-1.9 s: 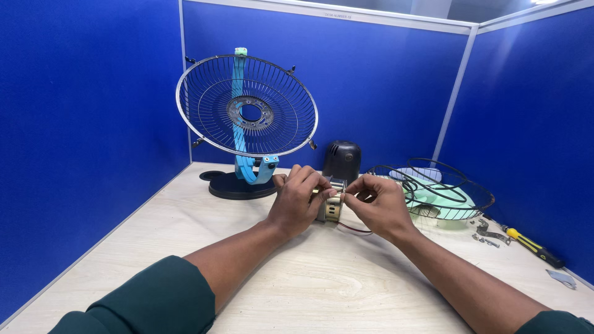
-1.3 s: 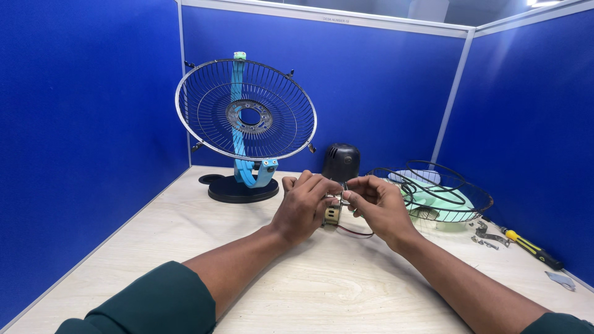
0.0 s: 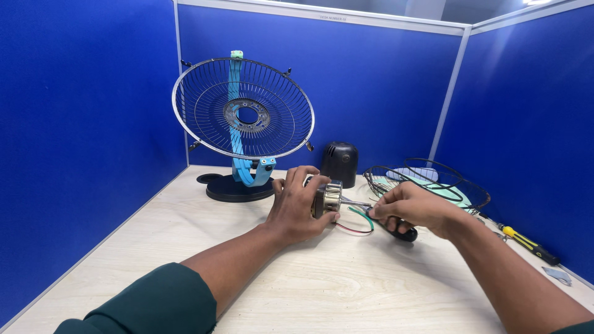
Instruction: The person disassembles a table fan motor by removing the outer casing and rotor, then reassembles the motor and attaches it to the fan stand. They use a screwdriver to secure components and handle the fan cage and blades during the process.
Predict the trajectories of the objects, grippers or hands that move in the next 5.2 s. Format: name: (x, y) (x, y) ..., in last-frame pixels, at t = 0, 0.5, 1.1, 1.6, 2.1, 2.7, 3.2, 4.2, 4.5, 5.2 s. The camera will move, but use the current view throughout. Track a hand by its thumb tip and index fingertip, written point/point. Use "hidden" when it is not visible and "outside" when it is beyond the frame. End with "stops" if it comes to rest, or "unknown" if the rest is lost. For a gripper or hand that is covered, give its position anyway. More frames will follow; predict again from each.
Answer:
long motor bolt: hidden hidden hidden (474, 248) (474, 248) (468, 244) (482, 239) stops
left hand: (336, 221)/(325, 182) (322, 226)/(320, 174) (316, 229)/(319, 174) (317, 228)/(321, 175) (322, 230)/(321, 176) (320, 229)/(320, 176) (322, 228)/(321, 175) (320, 227)/(321, 173) (324, 225)/(318, 171) (317, 181)/(310, 176)
right hand: (373, 215)/(376, 221) (445, 217)/(450, 221) (479, 236)/(485, 234) (488, 210)/(495, 204) (459, 201)/(461, 195) (471, 245)/(477, 242) (474, 228)/(478, 227) (373, 210)/(374, 204) (360, 211)/(360, 210) (355, 205)/(355, 208)

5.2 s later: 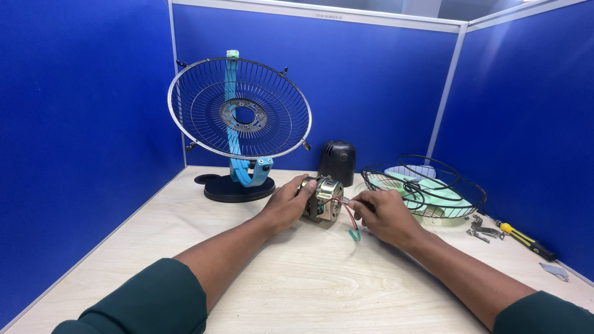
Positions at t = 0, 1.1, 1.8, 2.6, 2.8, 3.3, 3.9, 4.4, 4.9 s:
fan motor with red and green wires: (326, 199) (326, 195) (316, 191) stops
brass motor end cover: (309, 192) (307, 189) (299, 186) stops
black-handled screwdriver: hidden (379, 216) (378, 196) (378, 203) (381, 206) (380, 203) (373, 197) (378, 194) (377, 201)
left hand: (314, 181)/(307, 176) (333, 216)/(311, 193) (324, 206)/(296, 181) stops
right hand: (352, 204)/(351, 207) (383, 225)/(386, 220) (384, 198)/(378, 195) (385, 203)/(377, 204) (389, 201)/(381, 207) (384, 197)/(378, 205) (378, 198)/(375, 206) (377, 204)/(378, 193) (385, 213)/(381, 198)

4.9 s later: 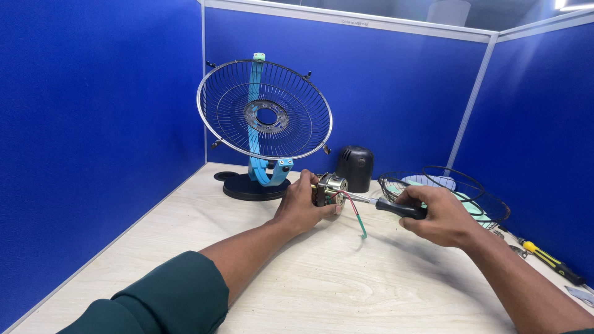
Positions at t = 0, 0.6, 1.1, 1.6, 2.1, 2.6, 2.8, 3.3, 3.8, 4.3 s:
right hand: (404, 222)/(400, 207) (401, 213)/(400, 201) (404, 210)/(402, 195) (401, 210)/(403, 199) (402, 210)/(403, 196) (403, 212)/(407, 199) (410, 214)/(412, 206) (409, 208)/(409, 199) (400, 206)/(403, 196) (396, 209)/(403, 197)

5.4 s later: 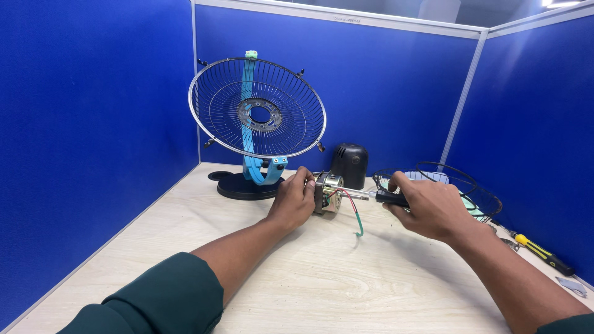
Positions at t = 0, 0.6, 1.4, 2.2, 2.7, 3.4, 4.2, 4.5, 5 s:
black-handled screwdriver: (392, 199) (391, 197) (400, 198) (408, 197) (414, 196) (402, 198) (392, 213) (388, 222) (393, 228)
long motor bolt: hidden hidden hidden hidden hidden hidden hidden (352, 198) (362, 209)
left hand: (313, 181)/(311, 182) (313, 181)/(312, 184) (317, 180)/(311, 183) (318, 185)/(313, 184) (330, 183)/(326, 184) (342, 193)/(335, 194) (342, 192)/(341, 179) (349, 203)/(345, 198) (360, 223)/(357, 220)
right hand: (393, 207)/(401, 195) (399, 208)/(398, 197) (407, 210)/(405, 198) (414, 212)/(413, 200) (420, 210)/(419, 200) (401, 211)/(403, 203) (394, 222)/(400, 218) (386, 234)/(393, 226) (366, 216)/(355, 214)

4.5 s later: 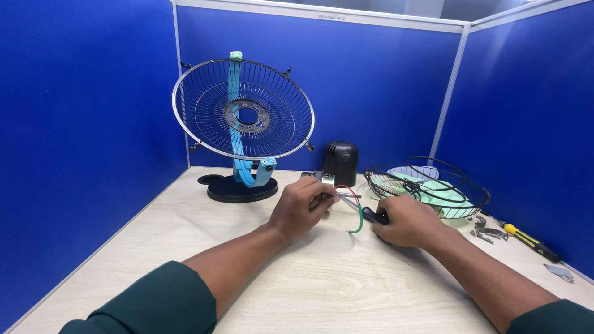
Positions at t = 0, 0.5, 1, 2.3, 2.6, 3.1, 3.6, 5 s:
fan motor with red and green wires: (325, 188) (325, 188) (325, 188) (323, 190) (323, 189) (323, 189) (325, 190) (331, 220)
brass motor end cover: hidden (306, 183) (306, 183) (309, 185) (309, 185) (308, 186) (310, 188) (310, 215)
black-handled screwdriver: (377, 217) (382, 222) (388, 229) (388, 229) (388, 229) (388, 229) (388, 229) hidden
long motor bolt: (340, 196) (351, 206) (353, 203) (485, 238) (483, 240) (487, 241) (485, 239) hidden
left hand: (338, 201)/(334, 196) (349, 220)/(346, 217) (351, 212)/(352, 210) (319, 211)/(301, 168) (320, 211)/(301, 167) (322, 214)/(301, 171) (326, 210)/(302, 170) (323, 245)/(309, 200)
right hand: (375, 229)/(383, 221) (356, 212)/(345, 211) (356, 212)/(349, 205) (483, 232)/(485, 227) (477, 237)/(478, 230) (482, 239)/(483, 232) (442, 188)/(447, 191) (347, 238)/(337, 195)

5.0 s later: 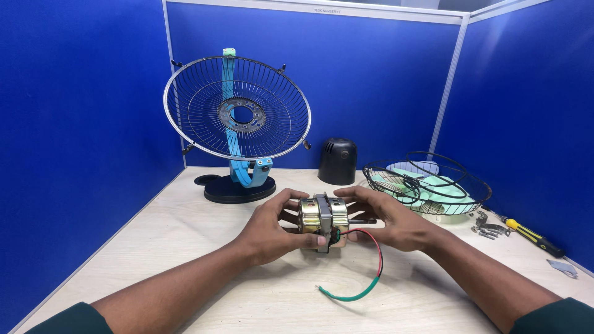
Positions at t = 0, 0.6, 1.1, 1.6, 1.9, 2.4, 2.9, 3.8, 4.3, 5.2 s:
fan motor with red and green wires: (331, 220) (338, 222) (337, 223) (340, 226) (341, 225) (347, 227) stops
brass motor end cover: (309, 215) (315, 220) (314, 221) (317, 224) (318, 224) (310, 222) (302, 227) (247, 240) (225, 235) (135, 210)
left hand: (323, 246)/(308, 199) (326, 253)/(315, 203) (322, 254)/(316, 205) (323, 257)/(320, 208) (326, 256)/(319, 208) (320, 247)/(314, 205) (312, 255)/(303, 197) (216, 264)/(228, 221) (203, 260)/(217, 217) (216, 219)/(209, 207)
right hand: (348, 238)/(336, 194) (330, 252)/(326, 201) (329, 255)/(324, 205) (335, 260)/(326, 210) (337, 257)/(327, 209) (345, 256)/(336, 210) (348, 253)/(341, 205) stops

